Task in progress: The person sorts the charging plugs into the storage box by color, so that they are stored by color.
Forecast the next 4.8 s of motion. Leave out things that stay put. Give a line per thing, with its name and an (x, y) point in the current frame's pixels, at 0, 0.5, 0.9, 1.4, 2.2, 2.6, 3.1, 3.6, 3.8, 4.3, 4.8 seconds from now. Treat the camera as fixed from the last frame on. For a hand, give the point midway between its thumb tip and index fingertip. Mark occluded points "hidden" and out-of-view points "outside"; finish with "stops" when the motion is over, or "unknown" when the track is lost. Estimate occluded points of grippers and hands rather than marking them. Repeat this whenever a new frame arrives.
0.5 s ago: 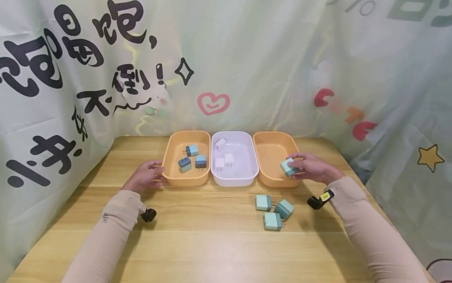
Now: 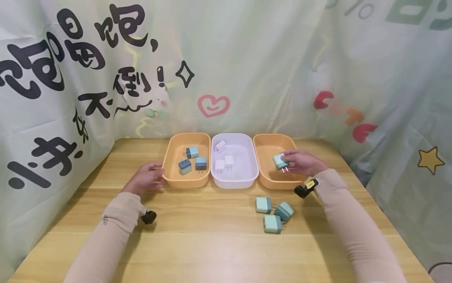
mint green charging plug: (280, 161) (275, 158) (269, 158) (264, 161) stops
right hand: (285, 157) (279, 154) (276, 153) (278, 151) (290, 159) (295, 169) (295, 184) (291, 198) (289, 202) (287, 207) (285, 209)

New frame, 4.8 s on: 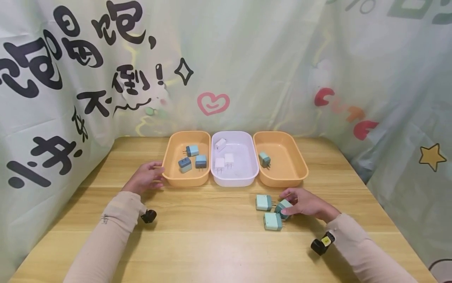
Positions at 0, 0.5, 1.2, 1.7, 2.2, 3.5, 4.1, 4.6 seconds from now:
mint green charging plug: (284, 209) (284, 206) (285, 194) (286, 187) (286, 179) (283, 159) (280, 154) (276, 152)
right hand: (285, 207) (285, 201) (288, 192) (289, 184) (288, 178) (289, 156) (286, 151) (284, 149)

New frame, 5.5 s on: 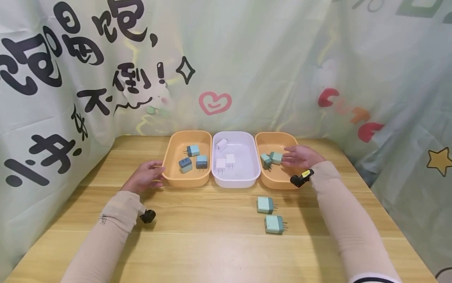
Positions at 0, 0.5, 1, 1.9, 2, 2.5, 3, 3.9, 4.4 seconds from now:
mint green charging plug: (274, 225) (274, 225) (274, 225) (274, 225) (274, 225) (274, 225) (274, 224) (275, 222) (280, 216)
right hand: (290, 149) (296, 148) (293, 157) (283, 192) (280, 198) (277, 210) (279, 219) (280, 221) (282, 216)

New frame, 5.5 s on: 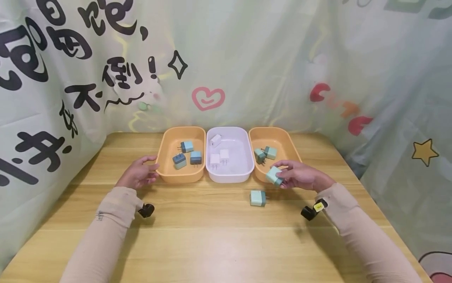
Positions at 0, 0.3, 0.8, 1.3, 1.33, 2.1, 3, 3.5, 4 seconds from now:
mint green charging plug: (275, 175) (276, 169) (273, 161) (271, 158) (271, 158) (268, 158) (266, 169) stops
right hand: (277, 173) (279, 167) (278, 160) (277, 154) (277, 154) (278, 152) (282, 157) (278, 164) (270, 180)

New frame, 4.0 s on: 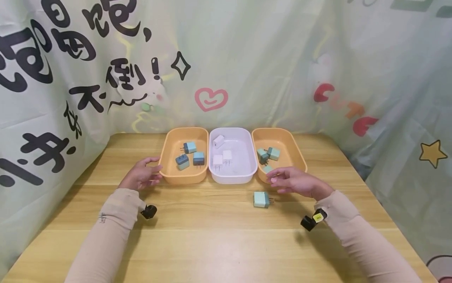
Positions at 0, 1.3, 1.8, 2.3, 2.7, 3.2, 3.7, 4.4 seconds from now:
mint green charging plug: (261, 199) (261, 202) (262, 201) (265, 195) (264, 191) (267, 183) (270, 170) (273, 162)
right hand: (274, 181) (265, 200) (267, 201) (267, 194) (268, 191) (271, 181) (275, 167) (279, 159)

